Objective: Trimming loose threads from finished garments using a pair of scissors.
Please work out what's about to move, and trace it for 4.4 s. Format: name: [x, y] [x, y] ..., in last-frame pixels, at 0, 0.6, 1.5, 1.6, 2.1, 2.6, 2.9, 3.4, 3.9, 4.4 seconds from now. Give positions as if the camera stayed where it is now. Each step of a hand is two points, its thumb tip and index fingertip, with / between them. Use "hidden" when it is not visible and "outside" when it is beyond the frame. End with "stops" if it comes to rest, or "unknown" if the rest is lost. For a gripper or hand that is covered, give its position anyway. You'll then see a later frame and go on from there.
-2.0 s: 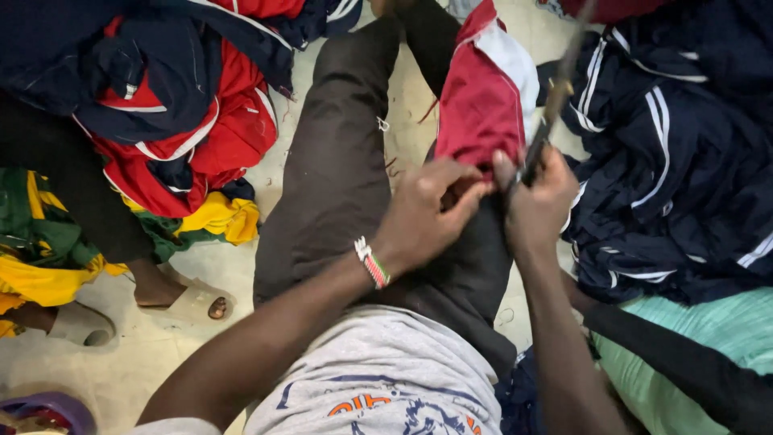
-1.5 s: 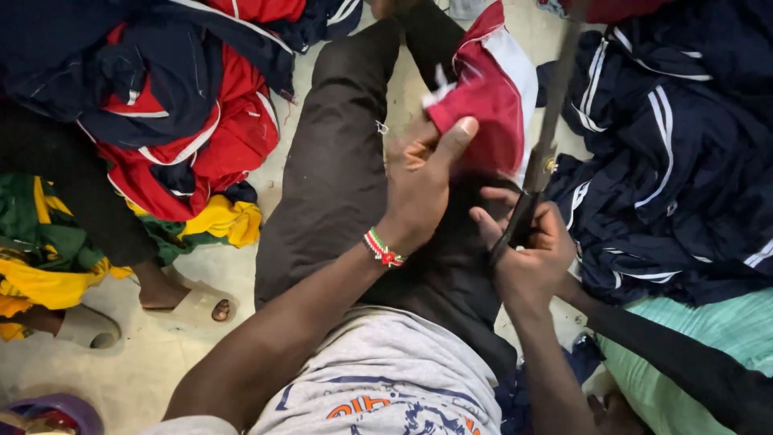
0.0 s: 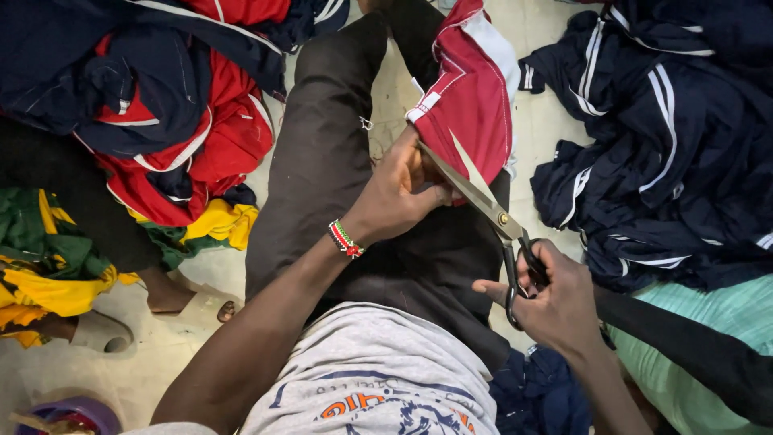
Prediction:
large black-handled scissors: [495, 217] [499, 222] [503, 229] [503, 228] [500, 226] [502, 223] [503, 225] [502, 222] [514, 236] [502, 227]
left hand: [455, 198]/[457, 130] [451, 169]/[457, 148] [459, 192]/[462, 135] [459, 193]/[463, 134] [458, 195]/[459, 136] [464, 201]/[469, 140] [457, 184]/[464, 145] [467, 202]/[469, 149] [464, 202]/[469, 150] [458, 213]/[461, 154]
right hand: [479, 292]/[524, 280] [481, 290]/[532, 295] [483, 315]/[537, 302] [481, 314]/[535, 298] [478, 311]/[530, 299] [480, 302]/[536, 300] [479, 296]/[534, 298] [484, 299]/[537, 295] [495, 312]/[539, 302] [478, 306]/[535, 289]

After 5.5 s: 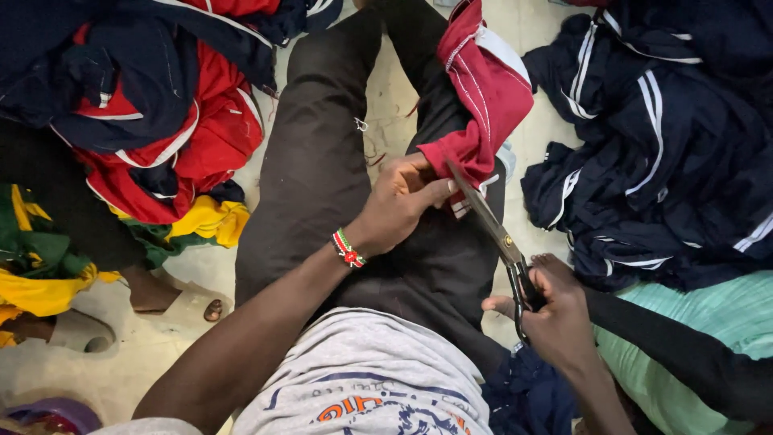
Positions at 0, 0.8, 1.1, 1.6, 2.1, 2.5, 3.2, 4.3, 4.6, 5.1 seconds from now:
large black-handled scissors: [502, 239] [503, 236] [501, 234] [500, 222] [543, 154] [532, 148] hidden [484, 224] [469, 241] [495, 221]
maroon and white garment: [483, 106] [480, 107] [484, 110] [486, 111] [493, 118] [495, 140] [620, 150] [467, 148] [460, 150] [459, 158]
left hand: [455, 191]/[463, 176] [462, 217]/[464, 173] [465, 224]/[461, 192] [465, 230]/[455, 198] [484, 236]/[473, 215] [430, 48]/outside [504, 125]/[506, 105] [402, 149]/[409, 154] [390, 149]/[391, 149] [379, 164]/[381, 135]
right hand: [484, 305]/[534, 309] [490, 305]/[537, 306] [482, 305]/[537, 304] [483, 292]/[534, 292] [492, 202]/[519, 218] [494, 228]/[500, 212] [710, 167]/[768, 158] [531, 268]/[517, 286] [521, 277]/[507, 299] [494, 303]/[506, 295]

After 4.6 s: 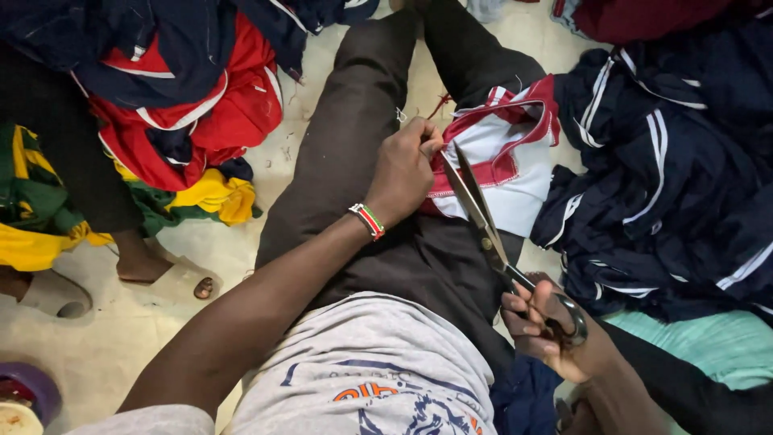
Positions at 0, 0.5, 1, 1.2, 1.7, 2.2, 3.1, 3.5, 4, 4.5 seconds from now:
large black-handled scissors: [495, 245] [524, 229] [544, 250] [541, 252] [526, 284] [511, 259] [477, 62] outside [678, 170] [539, 180]
maroon and white garment: [498, 157] [495, 164] [508, 153] [516, 156] [520, 157] [512, 157] [501, 175] [623, 132] [596, 114] [516, 121]
left hand: [434, 145]/[435, 145] [416, 160]/[425, 131] [513, 184]/[521, 158] [520, 184]/[526, 170] [503, 175]/[504, 173] [490, 186]/[506, 177] [478, 205]/[477, 175] [571, 128]/[589, 116] [506, 127]/[531, 116] [496, 182]/[500, 177]
right hand: [544, 286]/[525, 306] [515, 307]/[524, 302] [540, 317]/[533, 318] [541, 318]/[532, 318] [554, 346]/[540, 352] [518, 311]/[512, 323] [511, 133]/[535, 116] [769, 142]/outside [617, 244]/[632, 244] [512, 243]/[532, 245]

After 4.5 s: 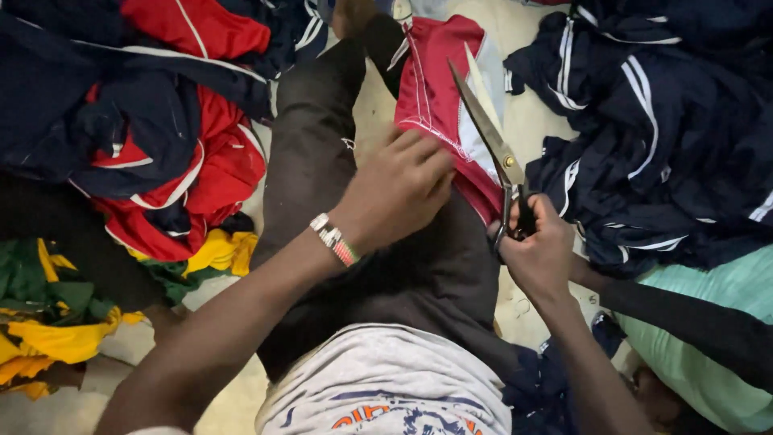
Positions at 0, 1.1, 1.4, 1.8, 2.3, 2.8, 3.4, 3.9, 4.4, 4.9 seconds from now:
large black-handled scissors: [504, 155] [531, 266] [513, 259] [503, 243] [506, 247] [499, 245] [491, 240] [487, 238] [465, 242] [477, 221]
maroon and white garment: [457, 106] [448, 109] [454, 110] [451, 112] [445, 108] [445, 108] [440, 111] stops
left hand: [445, 173]/[447, 167] [443, 166]/[446, 162] [439, 169]/[441, 165] [441, 175]/[444, 174] [432, 164]/[429, 129] [407, 156]/[407, 155] [345, 115]/[349, 110] [383, 132]/[389, 138] [367, 175]/[372, 180] [372, 204]/[371, 192]
right hand: [495, 224]/[515, 221] [583, 321]/[566, 320] [574, 304]/[550, 314] [554, 288]/[539, 300] [542, 305]/[539, 308] [544, 288]/[535, 305] [536, 283]/[527, 300] [532, 276]/[523, 293] [519, 284]/[513, 294] [497, 285]/[508, 288]

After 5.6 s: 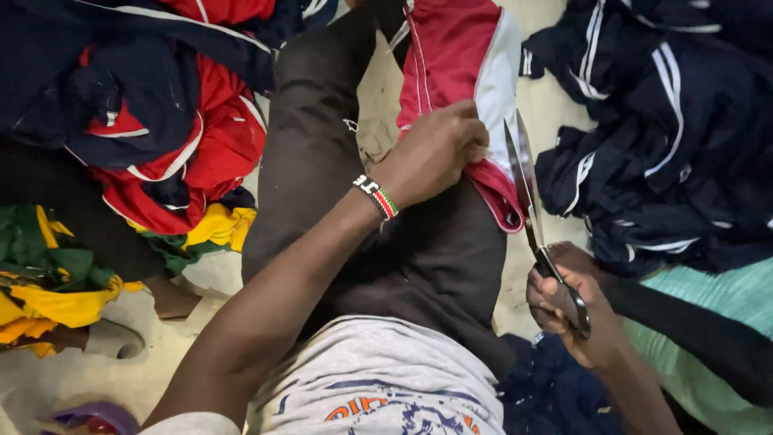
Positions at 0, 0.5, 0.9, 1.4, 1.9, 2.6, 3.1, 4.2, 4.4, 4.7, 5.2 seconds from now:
large black-handled scissors: [531, 224] [533, 234] [534, 233] [530, 260] [503, 236] [511, 124] [437, 220] hidden hidden [513, 139] [582, 106]
maroon and white garment: [461, 91] [466, 91] [466, 87] [461, 87] [464, 88] [456, 88] [483, 150] [572, 188] [570, 126] [458, 130] [478, 126]
left hand: [472, 148]/[474, 151] [461, 150]/[485, 147] [455, 143]/[470, 137] [447, 157]/[442, 164] [444, 172]/[447, 176] [401, 171]/[428, 153] [396, 202]/[403, 213] [462, 173]/[480, 148] [422, 120]/[435, 121] [377, 92]/[377, 113] [441, 148]/[420, 128]
right hand: [546, 284]/[536, 289] [544, 286]/[535, 292] [545, 286]/[536, 293] [588, 317]/[563, 326] [527, 292]/[530, 307] [478, 199]/[504, 210] [454, 281]/[478, 273] unknown

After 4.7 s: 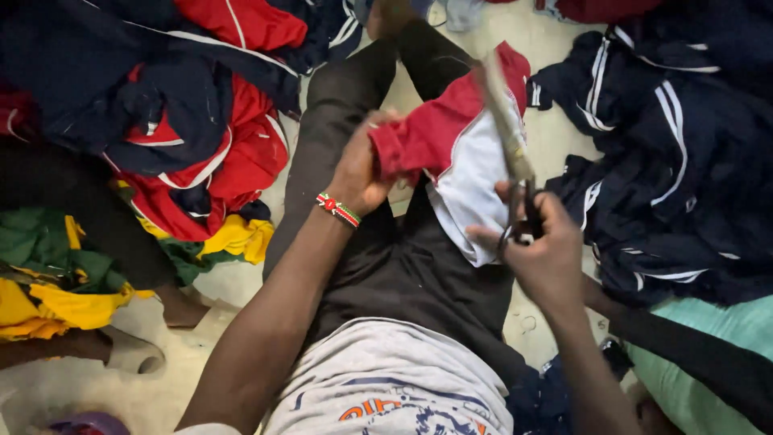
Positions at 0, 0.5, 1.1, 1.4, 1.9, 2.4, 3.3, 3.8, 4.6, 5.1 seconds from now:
large black-handled scissors: [516, 157] [579, 129] [569, 79] [511, 122] [556, 137] [507, 240] [502, 240] [501, 266] [481, 255] [493, 275]
maroon and white garment: [465, 147] [485, 145] [487, 134] [474, 124] [488, 143] [478, 150] [476, 148] [476, 145] [466, 145] [468, 146]
left hand: [389, 111]/[388, 130] [450, 163]/[430, 145] [423, 118]/[415, 132] [440, 129]/[435, 129] [448, 180]/[458, 141] [426, 176]/[433, 137] [423, 165]/[427, 166] [428, 169]/[433, 170] [430, 181]/[435, 181] [429, 176]/[430, 176]
right hand: [472, 235]/[517, 219] [545, 227]/[557, 211] [581, 162]/[604, 153] [510, 185]/[540, 187] [559, 196]/[577, 191] [534, 294]/[524, 301] [530, 281]/[518, 301] [540, 313]/[531, 330] [520, 312]/[505, 320] [526, 330]/[523, 344]

